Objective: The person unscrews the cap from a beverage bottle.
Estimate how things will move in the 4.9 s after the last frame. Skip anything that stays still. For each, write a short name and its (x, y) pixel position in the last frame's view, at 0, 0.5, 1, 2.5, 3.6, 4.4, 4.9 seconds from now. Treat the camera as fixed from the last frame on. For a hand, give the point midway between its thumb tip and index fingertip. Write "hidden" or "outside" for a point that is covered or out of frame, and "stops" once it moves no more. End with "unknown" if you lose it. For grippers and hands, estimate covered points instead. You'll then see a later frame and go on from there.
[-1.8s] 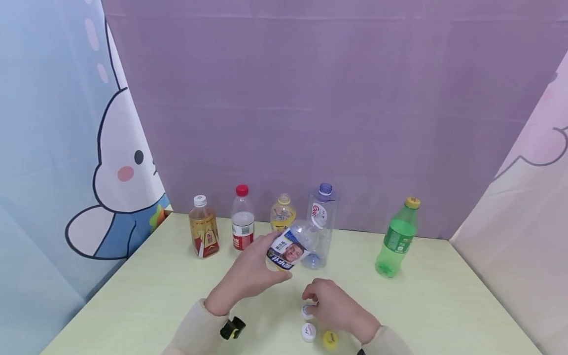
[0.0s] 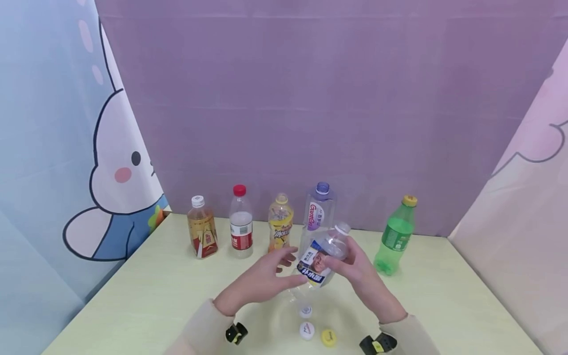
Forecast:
clear water bottle with portrait label: (318, 262) (340, 257) (355, 251) (355, 242) (357, 235) stops
clear bottle with red and white label: (240, 223) (240, 223) (240, 222) (242, 225) (253, 228) (286, 246) (293, 253)
red bottle cap: (239, 189) (239, 189) (240, 189) (239, 194) (262, 190) (317, 214) (334, 234)
left hand: (299, 261) (250, 225) (235, 211) (241, 223) (255, 228) (289, 247) (294, 256)
right hand: (325, 246) (342, 242) (353, 235) (354, 226) (359, 220) (344, 233) (340, 236)

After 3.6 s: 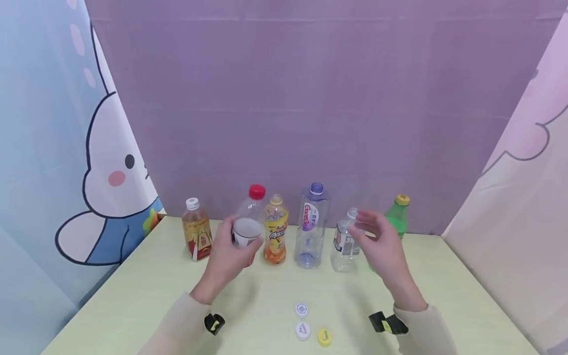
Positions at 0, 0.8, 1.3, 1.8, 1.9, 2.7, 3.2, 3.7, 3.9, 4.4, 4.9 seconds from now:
clear bottle with red and white label: (248, 229) (280, 247) (287, 253) (289, 260) (289, 261) (287, 262) stops
red bottle cap: (257, 191) (310, 214) (327, 233) (332, 248) (332, 250) (330, 248) (330, 252) (329, 255) (328, 247) (327, 257) (327, 249)
left hand: (249, 229) (283, 247) (289, 256) (291, 263) (292, 264) (289, 266) stops
right hand: (353, 219) (337, 233) (334, 236) (329, 245) (329, 245) (325, 253) (325, 253) (322, 256) (322, 246) stops

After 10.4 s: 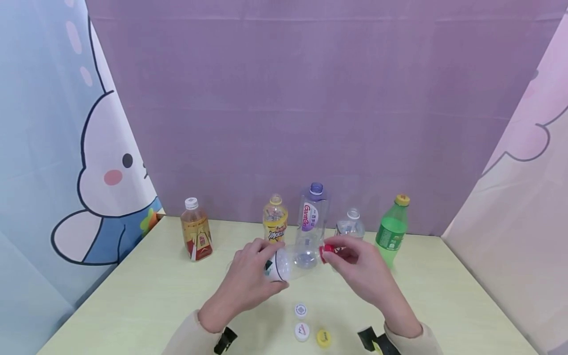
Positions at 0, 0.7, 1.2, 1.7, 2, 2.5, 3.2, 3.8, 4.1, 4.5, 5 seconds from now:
clear bottle with red and white label: (284, 263) (284, 264) (284, 264) (283, 264) (284, 265) (283, 264) (279, 257) (267, 245) (261, 242) (258, 237) (248, 230)
red bottle cap: (328, 250) (325, 255) (328, 250) (328, 251) (325, 256) (329, 247) (334, 247) (327, 264) (325, 282) (321, 301) (317, 309)
left hand: (284, 266) (284, 266) (283, 266) (283, 266) (284, 267) (283, 266) (280, 259) (267, 247) (260, 244) (258, 238) (248, 229)
right hand: (321, 251) (322, 253) (322, 250) (322, 253) (323, 253) (324, 248) (326, 249) (321, 270) (317, 286) (313, 307) (312, 316)

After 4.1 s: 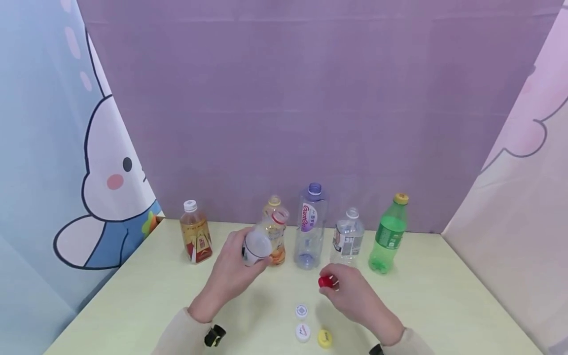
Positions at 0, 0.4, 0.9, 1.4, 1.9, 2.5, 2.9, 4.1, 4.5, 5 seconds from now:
clear bottle with red and white label: (260, 244) (257, 238) (246, 231) (241, 228) (236, 229) (235, 230) (236, 229) stops
red bottle cap: (325, 282) (321, 301) (317, 309) (318, 311) stops
left hand: (259, 245) (257, 240) (247, 231) (242, 227) (239, 230) (236, 232) (237, 231) (241, 233) (241, 241) (227, 241)
right hand: (317, 287) (314, 307) (312, 317) (312, 315) (328, 289) (366, 253) (388, 237) (393, 227) (393, 231) (390, 233)

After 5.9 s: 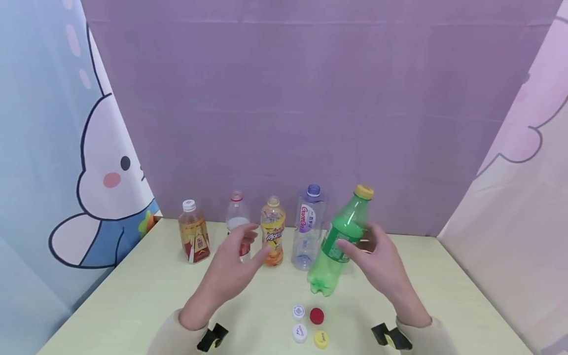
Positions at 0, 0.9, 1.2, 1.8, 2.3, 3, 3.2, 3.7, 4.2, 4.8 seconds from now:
green soda bottle: (341, 243) (315, 246) (312, 248) (306, 252) (301, 257) (297, 270) (295, 273) stops
yellow soda bottle cap: (364, 192) (348, 193) (345, 195) (341, 204) (344, 225) (345, 249) (343, 250) (342, 250) (339, 248) (341, 253)
left hand: (263, 237) (299, 255) (304, 255) (298, 260) (290, 265) (284, 276) (284, 278) stops
right hand: (345, 231) (322, 234) (319, 237) (318, 238) (336, 233) (338, 244) (337, 244) (337, 251) (336, 246) (338, 244)

